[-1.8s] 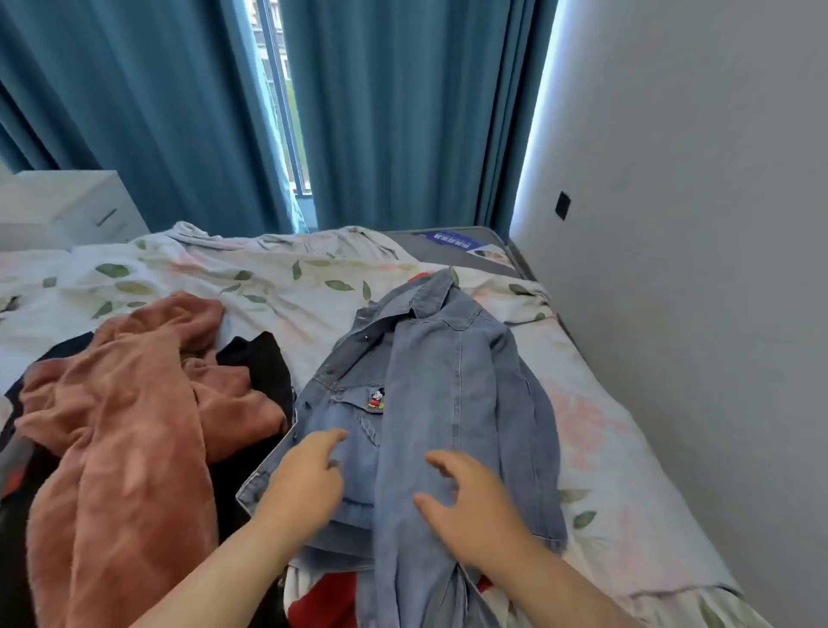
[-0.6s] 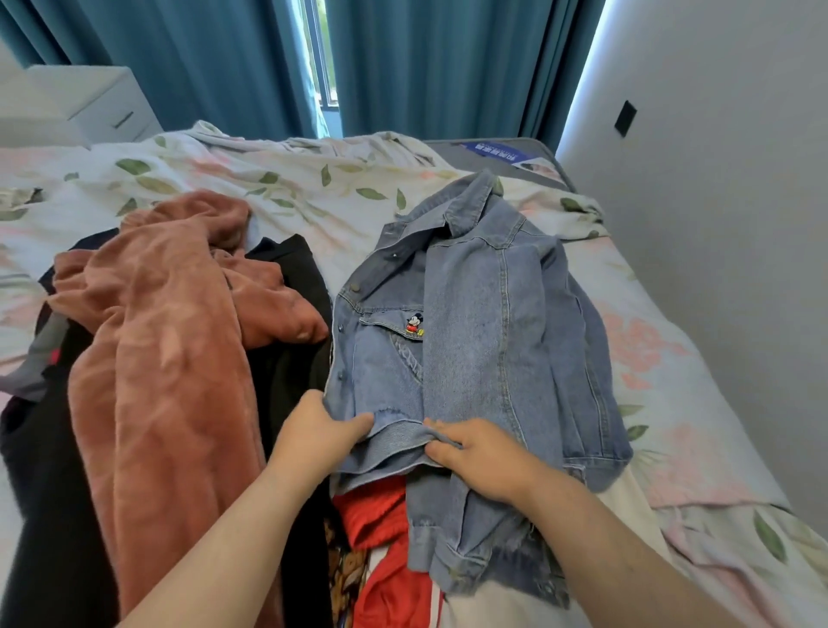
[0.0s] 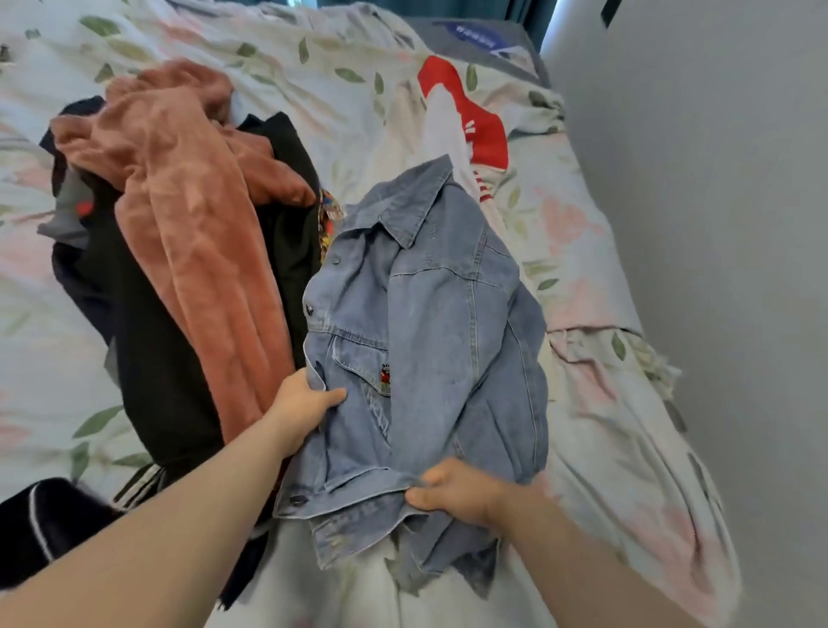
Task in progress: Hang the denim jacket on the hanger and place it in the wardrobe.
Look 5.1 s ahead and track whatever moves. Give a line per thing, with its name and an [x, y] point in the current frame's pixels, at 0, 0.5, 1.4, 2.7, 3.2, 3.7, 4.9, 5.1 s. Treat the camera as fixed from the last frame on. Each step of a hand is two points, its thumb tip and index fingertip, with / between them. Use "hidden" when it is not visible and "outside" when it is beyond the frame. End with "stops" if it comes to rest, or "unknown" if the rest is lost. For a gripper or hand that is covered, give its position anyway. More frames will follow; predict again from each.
blue denim jacket: [424, 356] [429, 401] [413, 400] hidden hidden hidden hidden hidden
left hand: [344, 390]/[335, 386] [350, 519]/[358, 503] [364, 307]/[357, 312] unknown
right hand: [404, 494]/[428, 514] [403, 492]/[401, 481] [382, 295]/[380, 288] unknown

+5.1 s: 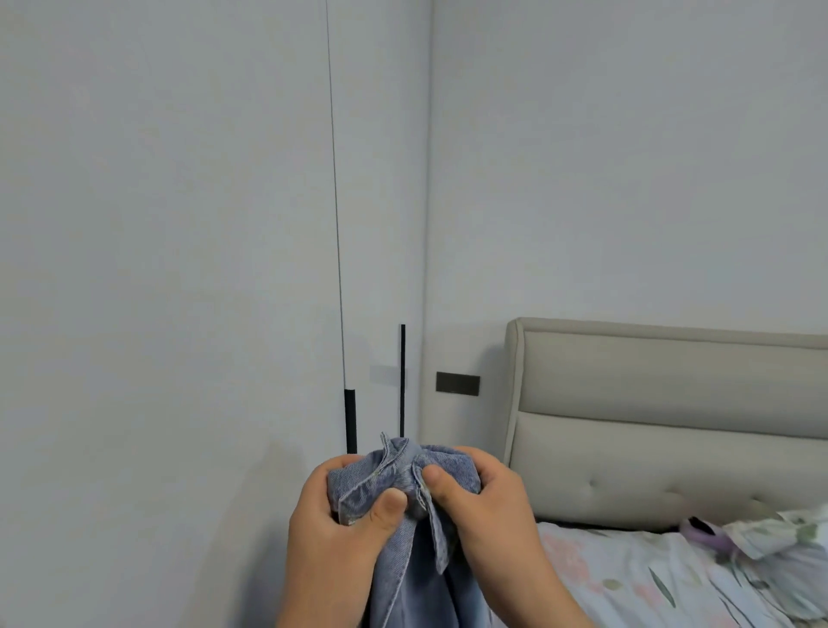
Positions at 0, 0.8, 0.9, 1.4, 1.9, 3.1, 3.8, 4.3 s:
blue denim jacket: [414, 544] [397, 491] [392, 485] [395, 482] [452, 475] [463, 459] [423, 481] [397, 501]
white wardrobe door with black handle: [369, 285] [369, 285] [369, 285] [385, 328] [451, 331] [470, 327] [478, 337] [478, 337]
purple clothes hanger: hidden hidden hidden hidden [354, 397] [354, 397] [354, 397] [321, 403]
left hand: [413, 493]/[373, 467] [373, 476]/[353, 458] [368, 472]/[347, 457] [370, 464]/[350, 454] [433, 455]/[418, 432] [440, 429]/[430, 410] [403, 474]/[385, 461] [384, 483]/[365, 476]
right hand: [415, 472]/[417, 467] [377, 391]/[368, 401] [363, 400]/[357, 397] [363, 406]/[375, 409] [459, 400]/[467, 387] [525, 378]/[523, 371] [390, 418]/[388, 415] [341, 456]/[352, 460]

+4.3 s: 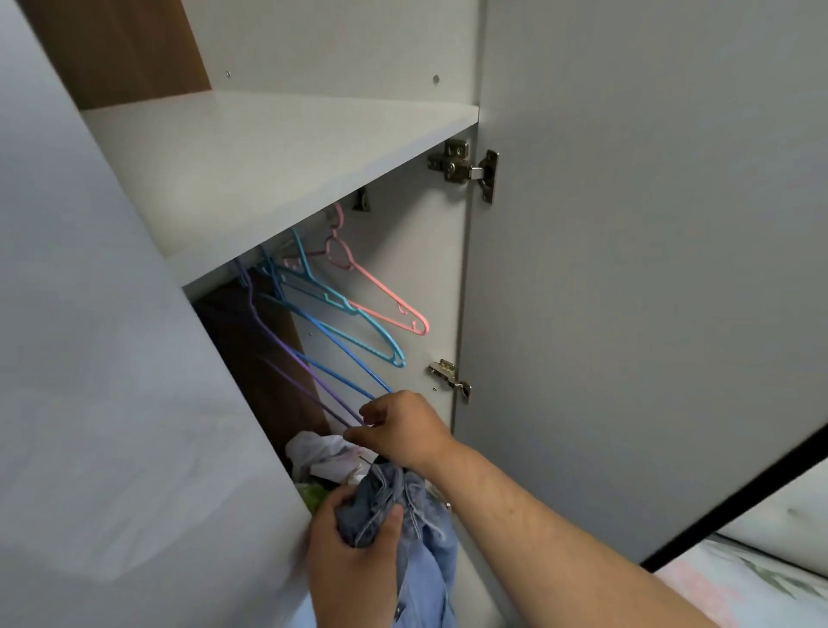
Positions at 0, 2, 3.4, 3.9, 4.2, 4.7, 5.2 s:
blue denim jacket: [414, 550] [473, 585] hidden hidden hidden hidden hidden
purple clothes hanger: [287, 356] [426, 478] hidden hidden hidden hidden hidden
left hand: [400, 506]/[367, 486] [451, 600]/[411, 559] unknown
right hand: [344, 429]/[365, 434] [613, 598]/[598, 624] unknown

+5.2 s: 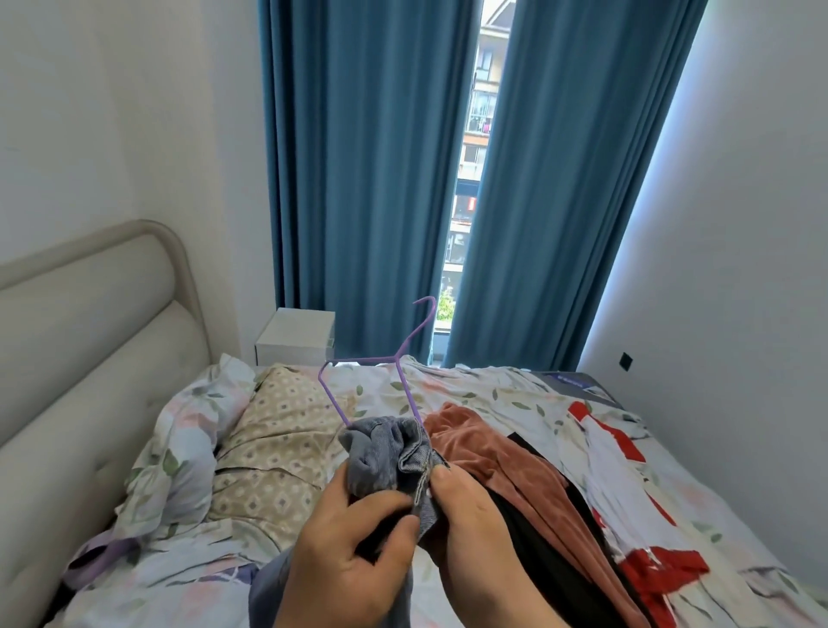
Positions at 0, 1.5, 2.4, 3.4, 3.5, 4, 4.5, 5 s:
blue denim jacket: [386, 486] [384, 485] [379, 474] [372, 563] [372, 568] [378, 564] [366, 567] [345, 566]
purple clothes hanger: [388, 386] [464, 326] [452, 347] [418, 463] [417, 461] [409, 490] [401, 516] [386, 532]
left hand: [411, 511]/[413, 490] [248, 411]/[240, 424] [249, 373]/[242, 383] [312, 495]/[295, 488] [320, 509]/[295, 507] [326, 540]/[319, 552] [277, 507]/[276, 513] [255, 494]/[258, 500]
right hand: [433, 468]/[401, 459] [544, 359]/[538, 375] [556, 390]/[540, 381] [450, 487]/[441, 486] [454, 482]/[446, 481] [469, 492]/[460, 497] [462, 516]/[453, 522] [454, 529]/[445, 534]

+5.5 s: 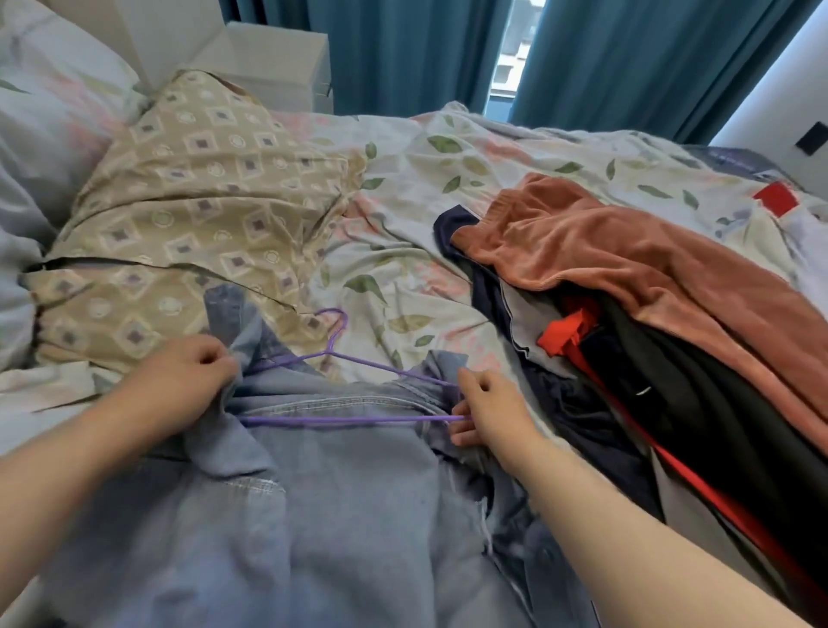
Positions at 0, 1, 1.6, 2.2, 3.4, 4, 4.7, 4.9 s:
blue denim jacket: [330, 505] [364, 543] [357, 536] [371, 524] [378, 556] [370, 587] [366, 583] [368, 590]
purple clothes hanger: [334, 386] [380, 404] [375, 417] [401, 408] [393, 365] stops
left hand: [236, 359]/[220, 386] [386, 486]/[400, 485] [268, 512]/[260, 441] [268, 414]/[269, 417] outside outside outside outside
right hand: [463, 377]/[460, 394] [445, 412]/[435, 442] [454, 439]/[451, 440] [461, 422]/[463, 431] outside outside outside outside

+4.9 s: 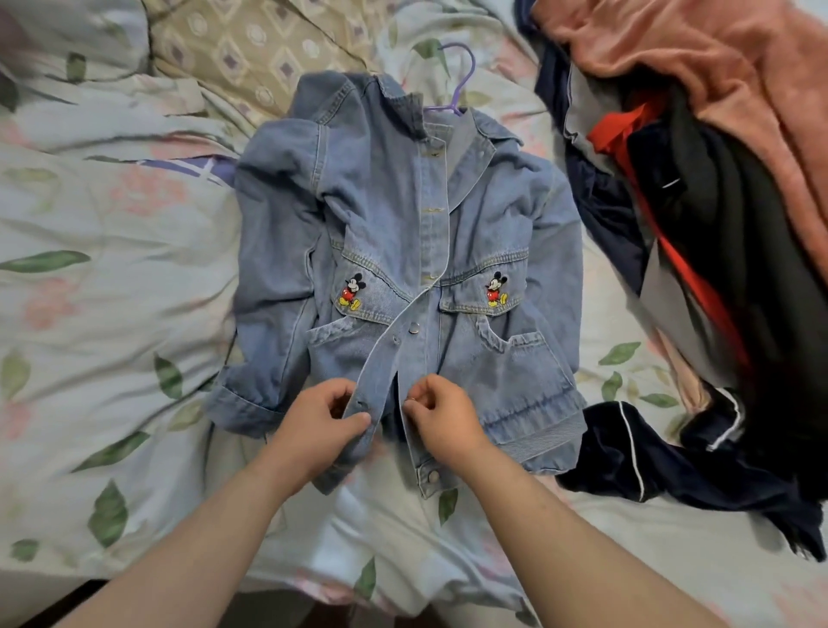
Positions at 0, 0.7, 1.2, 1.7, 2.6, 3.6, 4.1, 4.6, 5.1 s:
left hand: [363, 419]/[369, 412] [402, 407]/[385, 421] [406, 408]/[413, 411] [412, 407]/[415, 402] [428, 349]/[401, 349] [401, 384]/[380, 370] [388, 394]/[366, 412] [394, 399]/[395, 411] [407, 415]/[401, 414]
right hand: [408, 403]/[411, 404] [413, 405]/[412, 400] [414, 401]/[410, 402] [420, 395]/[418, 403] [458, 328]/[440, 319] [420, 401]/[406, 396] [413, 404]/[406, 400] [409, 406]/[407, 404] [401, 395]/[404, 404]

